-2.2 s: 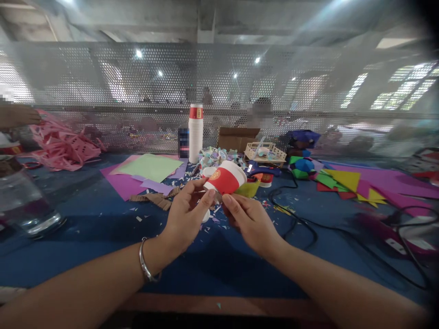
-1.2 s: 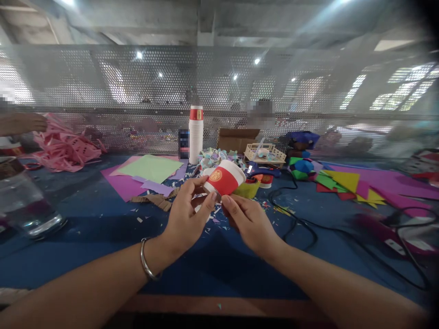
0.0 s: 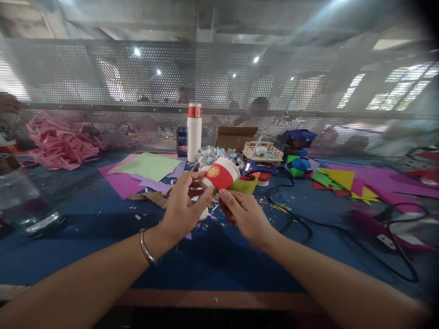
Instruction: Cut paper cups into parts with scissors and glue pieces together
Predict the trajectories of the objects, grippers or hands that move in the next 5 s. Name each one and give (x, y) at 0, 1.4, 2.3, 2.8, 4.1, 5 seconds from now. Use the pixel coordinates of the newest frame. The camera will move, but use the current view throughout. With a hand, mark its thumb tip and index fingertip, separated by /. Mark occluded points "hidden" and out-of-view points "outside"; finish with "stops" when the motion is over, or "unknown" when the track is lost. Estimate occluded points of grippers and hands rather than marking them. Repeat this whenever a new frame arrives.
left hand: (214, 189)/(208, 175) (217, 190)/(206, 174) (214, 188)/(202, 178) (220, 198)/(208, 186) (215, 189)/(204, 180) (216, 188)/(204, 182)

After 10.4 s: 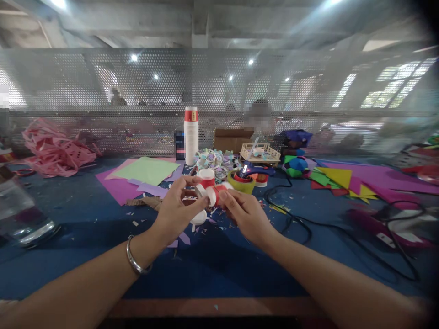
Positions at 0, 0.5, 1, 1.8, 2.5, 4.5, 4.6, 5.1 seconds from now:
red and white paper cup: (222, 194) (213, 204) (213, 202) (223, 209) (240, 169) (260, 172) stops
round white paper cup base: (202, 192) (188, 180) (185, 179) (211, 213) (194, 196) (199, 193) (199, 193) (203, 196)
small metal scissors: hidden (224, 199) (223, 198) (227, 197) (264, 163) hidden hidden (220, 187)
left hand: (211, 197)/(202, 183) (196, 182)/(190, 176) (194, 179)/(187, 176) (217, 214)/(221, 204) (196, 184)/(197, 185) (195, 186)/(203, 181) (195, 185)/(204, 181) (198, 187)/(206, 185)
right hand: (220, 191)/(226, 211) (212, 203)/(220, 203) (223, 205)/(221, 197) (221, 202)/(226, 197) (257, 166)/(260, 163) unknown

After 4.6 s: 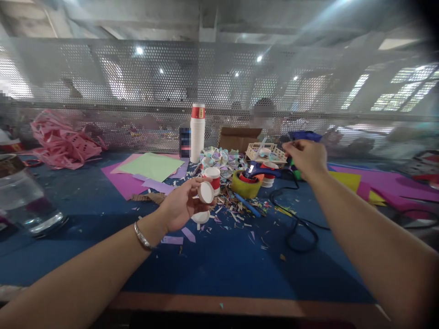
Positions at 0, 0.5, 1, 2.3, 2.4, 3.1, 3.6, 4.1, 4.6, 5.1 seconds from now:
round white paper cup base: (206, 192) (210, 196) (216, 197) (215, 202) stops
small metal scissors: hidden (228, 188) (231, 191) (228, 194) (227, 194) (231, 195) stops
left hand: (202, 184)/(211, 180) (206, 186)/(214, 184) (212, 193)/(219, 185) (211, 196)/(221, 192) (211, 196)/(221, 191) (210, 196)/(221, 190) (211, 195)/(224, 191) (212, 192)/(221, 193) stops
right hand: (283, 147)/(284, 150) (220, 192)/(222, 196) (225, 196)/(227, 192) (220, 198)/(223, 195) (220, 198)/(223, 195) (222, 198)/(225, 199) (224, 197)/(228, 199) (225, 196)/(229, 200) (223, 197)/(228, 200) (222, 199)/(228, 203)

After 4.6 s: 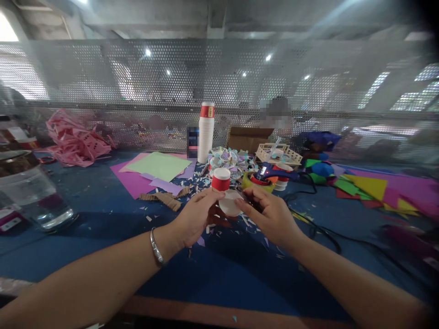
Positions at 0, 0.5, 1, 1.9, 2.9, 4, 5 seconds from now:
round white paper cup base: (230, 203) (229, 204) (230, 204) (224, 195) (233, 208) (228, 207) (226, 210)
left hand: (225, 192)/(230, 198) (225, 192)/(232, 198) (226, 191)/(232, 195) (218, 190)/(219, 191) (228, 199)/(222, 203) (224, 191)/(237, 198) (224, 192)/(240, 203)
right hand: (236, 200)/(240, 203) (234, 201)/(240, 207) (236, 200)/(240, 205) (239, 196)/(239, 197) (242, 203)/(245, 207) stops

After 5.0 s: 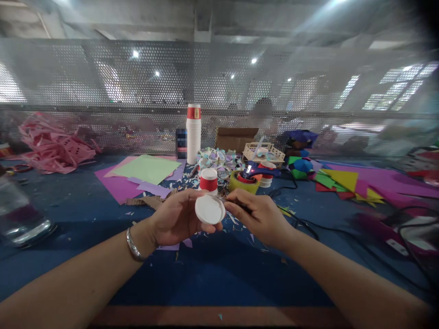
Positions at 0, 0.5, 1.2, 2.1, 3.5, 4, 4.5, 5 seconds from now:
round white paper cup base: (209, 209) (209, 207) (212, 210) (218, 212) (220, 214) (220, 213) (212, 206) (206, 199)
left hand: (206, 192)/(223, 202) (205, 190)/(222, 204) (208, 191)/(221, 199) (215, 194)/(221, 196) (224, 209)/(219, 201) (224, 205)/(220, 202) (213, 190)/(215, 199) (214, 203)/(210, 187)
right hand: (225, 205)/(225, 208) (225, 205)/(227, 209) (226, 202)/(228, 208) (221, 203)/(225, 205) (225, 205)/(227, 208) (226, 204)/(227, 209) (225, 201)/(229, 209) (217, 206)/(221, 204)

